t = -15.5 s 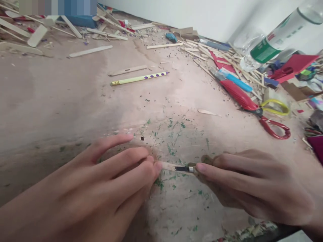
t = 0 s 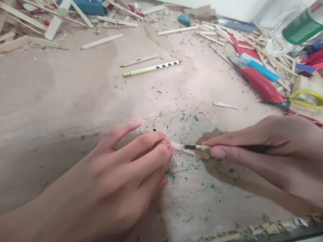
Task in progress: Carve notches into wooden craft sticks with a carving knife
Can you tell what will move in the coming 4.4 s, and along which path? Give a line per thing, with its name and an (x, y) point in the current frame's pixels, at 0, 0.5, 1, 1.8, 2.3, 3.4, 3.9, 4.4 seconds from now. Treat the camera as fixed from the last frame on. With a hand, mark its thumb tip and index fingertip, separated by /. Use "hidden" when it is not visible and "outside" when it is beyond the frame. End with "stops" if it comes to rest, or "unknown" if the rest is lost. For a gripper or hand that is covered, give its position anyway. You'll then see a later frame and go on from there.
left hand: (165, 172)/(170, 164) (168, 176)/(170, 168) (171, 172)/(174, 160) (175, 177)/(172, 164) (166, 171)/(174, 158) (155, 167)/(172, 159) (158, 169)/(174, 156) (160, 166)/(175, 155)

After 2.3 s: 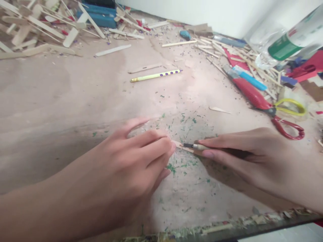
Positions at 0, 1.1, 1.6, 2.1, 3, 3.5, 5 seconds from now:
carving knife: (198, 147) (203, 148) (197, 147) (201, 150) (193, 145) (191, 143) (201, 140)
notched wooden craft stick: (182, 147) (184, 147) (181, 146) (183, 148) (173, 139) (173, 139) (180, 136)
left hand: (168, 164)/(175, 155) (158, 162)/(173, 155) (162, 162)/(175, 153) (163, 160)/(176, 152) (175, 158)/(177, 122) (175, 155)/(177, 122) (166, 139)/(172, 142)
right hand: (203, 149)/(192, 155) (212, 152)/(198, 150) (206, 150)/(193, 153) (208, 150)/(191, 152) (198, 143)/(188, 153) (198, 146)/(183, 152) (215, 144)/(198, 147)

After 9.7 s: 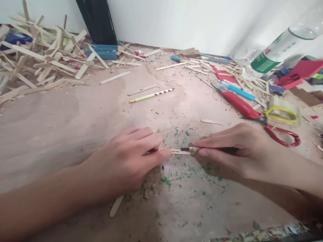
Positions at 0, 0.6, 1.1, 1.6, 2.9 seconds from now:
carving knife: (193, 149) (193, 150) (193, 151) (197, 152) (176, 86)
notched wooden craft stick: (176, 151) (176, 151) (178, 152) (172, 152) (171, 111)
left hand: (157, 151)/(167, 157) (160, 149)/(165, 155) (162, 146)/(159, 158) (159, 136)/(154, 144) (169, 111)/(166, 101)

